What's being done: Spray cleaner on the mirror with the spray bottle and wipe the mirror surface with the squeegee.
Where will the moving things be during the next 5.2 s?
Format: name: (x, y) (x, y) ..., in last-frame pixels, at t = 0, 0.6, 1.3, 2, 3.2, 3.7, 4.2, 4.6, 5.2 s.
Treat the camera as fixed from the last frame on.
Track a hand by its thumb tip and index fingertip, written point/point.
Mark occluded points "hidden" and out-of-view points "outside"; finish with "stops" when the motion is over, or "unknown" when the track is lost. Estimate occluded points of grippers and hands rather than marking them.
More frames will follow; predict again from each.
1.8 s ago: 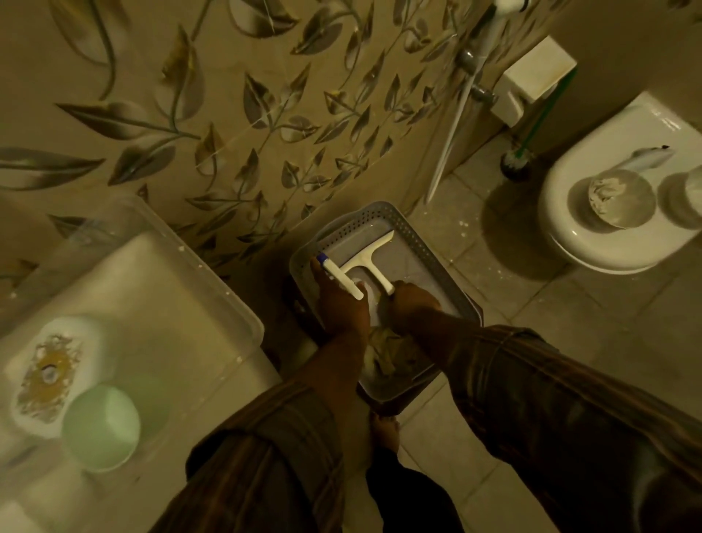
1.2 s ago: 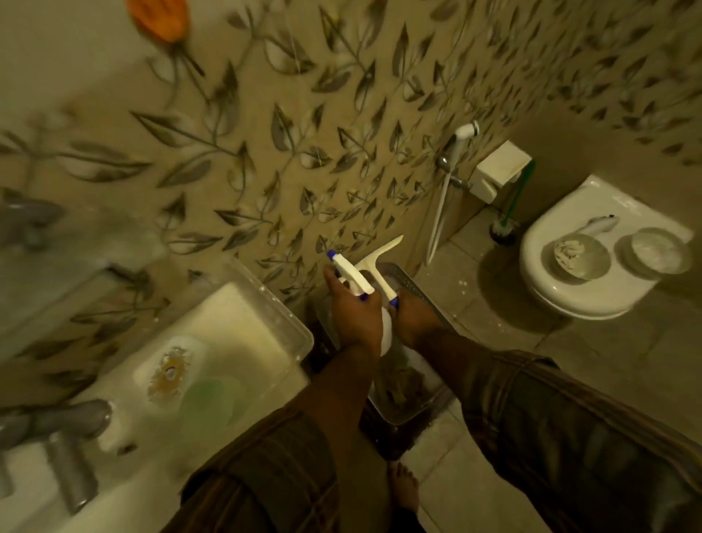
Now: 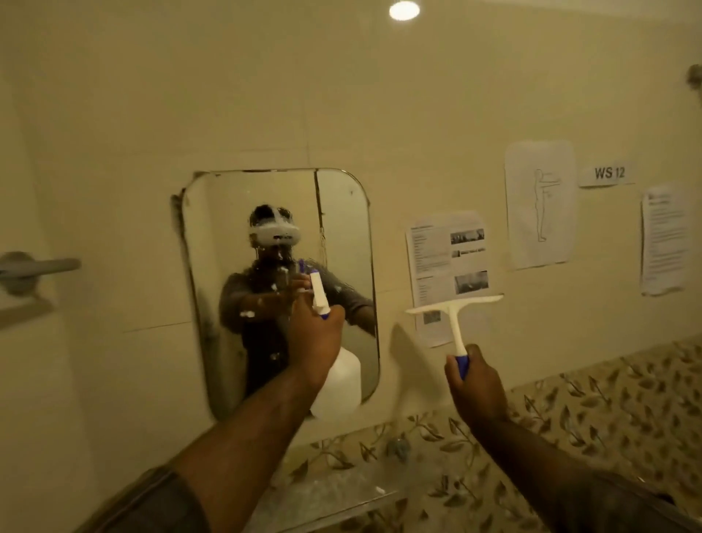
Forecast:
white spray bottle with blue nozzle: (335, 366) (278, 347) (269, 385) (271, 393) (275, 373) (272, 379) (276, 373) (281, 337) (282, 369)
white squeegee with blue handle: (457, 334) (346, 225) (326, 205) (346, 408) (333, 205) (344, 374) (367, 282) (352, 203) (374, 416)
left hand: (338, 307)/(322, 290) (293, 266)/(285, 275) (281, 311)/(268, 309) (279, 319)/(267, 317) (284, 301)/(274, 309) (274, 310)/(264, 314) (281, 301)/(268, 310) (292, 259)/(283, 269) (283, 303)/(268, 303)
right hand: (448, 359)/(455, 364) (336, 247)/(340, 252) (317, 223)/(322, 230) (344, 432)/(350, 433) (331, 218)/(319, 232) (339, 395)/(336, 404) (359, 299)/(349, 313) (348, 211)/(338, 228) (369, 433)/(369, 447)

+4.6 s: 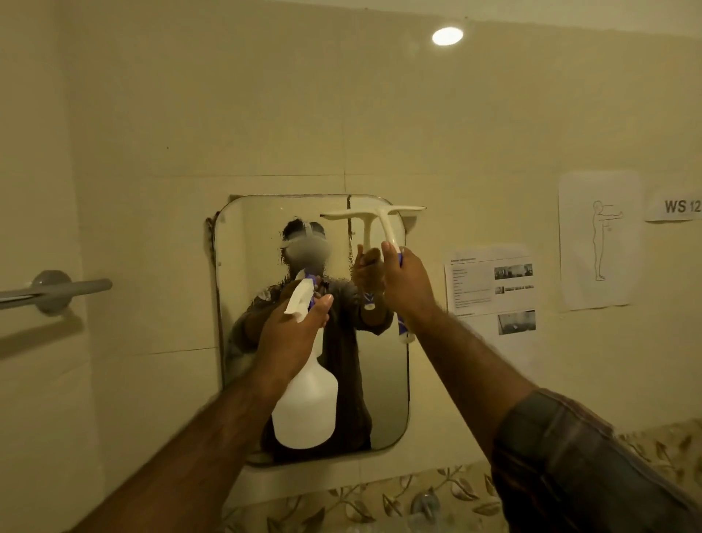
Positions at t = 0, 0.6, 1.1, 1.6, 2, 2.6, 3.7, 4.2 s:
white spray bottle with blue nozzle: (306, 379) (304, 412) (248, 386) (207, 376) (217, 389) (217, 419) (191, 380) (189, 412)
white squeegee with blue handle: (391, 236) (402, 471) (360, 272) (288, 223) (290, 359) (316, 505) (267, 264) (279, 496)
left hand: (324, 295)/(312, 302) (311, 339)/(295, 337) (256, 305)/(244, 308) (223, 291)/(210, 290) (220, 308)/(211, 312) (233, 334)/(221, 348) (191, 298)/(191, 312) (193, 327)/(186, 334)
right hand: (386, 244)/(374, 261) (396, 491)/(395, 508) (354, 296)/(340, 309) (281, 233)/(281, 245) (283, 382)/(285, 383) (311, 524)/(324, 522) (259, 280)/(261, 288) (270, 524)/outside

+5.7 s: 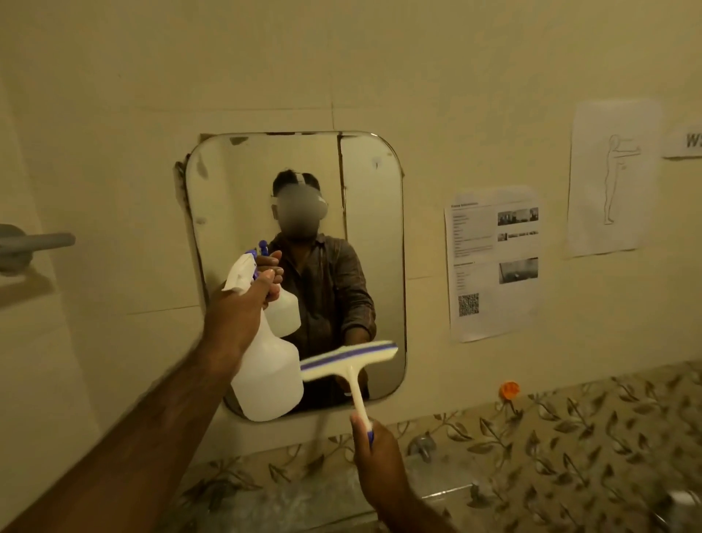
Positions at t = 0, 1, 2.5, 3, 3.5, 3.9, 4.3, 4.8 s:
white spray bottle with blue nozzle: (263, 349) (282, 334) (154, 354) (155, 376) (165, 402) (187, 359) (201, 358) (221, 384)
white squeegee with blue handle: (358, 397) (398, 234) (225, 183) (236, 292) (279, 472) (267, 163) (278, 254) (315, 445)
left hand: (267, 269)/(258, 276) (295, 247)/(290, 256) (152, 255)/(162, 265) (152, 291)/(159, 297) (166, 314)/(171, 318) (190, 269)/(171, 270) (199, 275)/(200, 281) (223, 309)/(214, 309)
right hand: (350, 417)/(348, 442) (390, 246)/(376, 268) (219, 195)/(221, 214) (229, 315)/(220, 318) (264, 487)/(264, 499) (260, 181)/(255, 206) (270, 273)/(264, 272) (306, 469)/(306, 491)

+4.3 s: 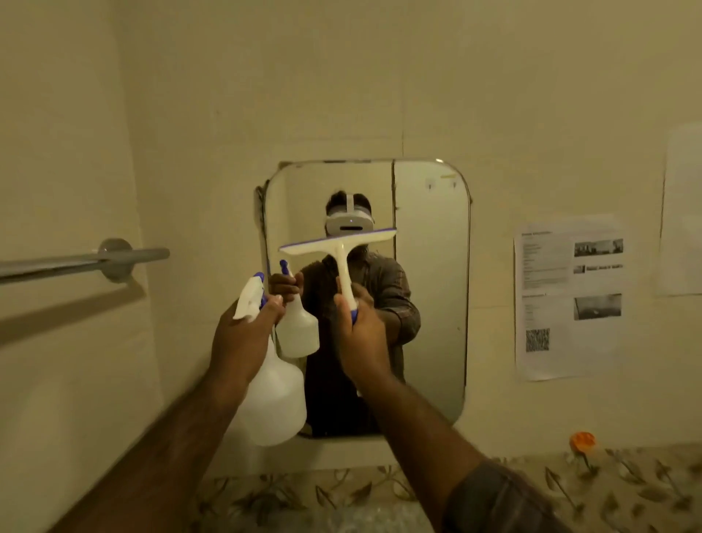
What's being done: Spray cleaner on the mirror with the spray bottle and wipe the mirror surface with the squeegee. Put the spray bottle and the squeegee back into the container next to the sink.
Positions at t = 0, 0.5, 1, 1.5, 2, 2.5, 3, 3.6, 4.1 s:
white spray bottle with blue nozzle: (270, 374) (284, 402) (312, 392) (317, 387) (356, 426) (508, 495) outside outside outside
white squeegee with blue handle: (346, 278) (367, 476) (417, 213) (419, 312) (449, 482) outside outside outside outside
left hand: (274, 294)/(273, 299) (291, 328)/(281, 327) (318, 312)/(299, 311) (325, 314)/(310, 311) (369, 355)/(343, 346) (505, 417)/(503, 417) outside outside outside
right hand: (336, 296)/(332, 295) (357, 500)/(357, 524) (411, 229)/(392, 250) (413, 330)/(407, 332) (446, 495)/(443, 529) outside outside outside outside

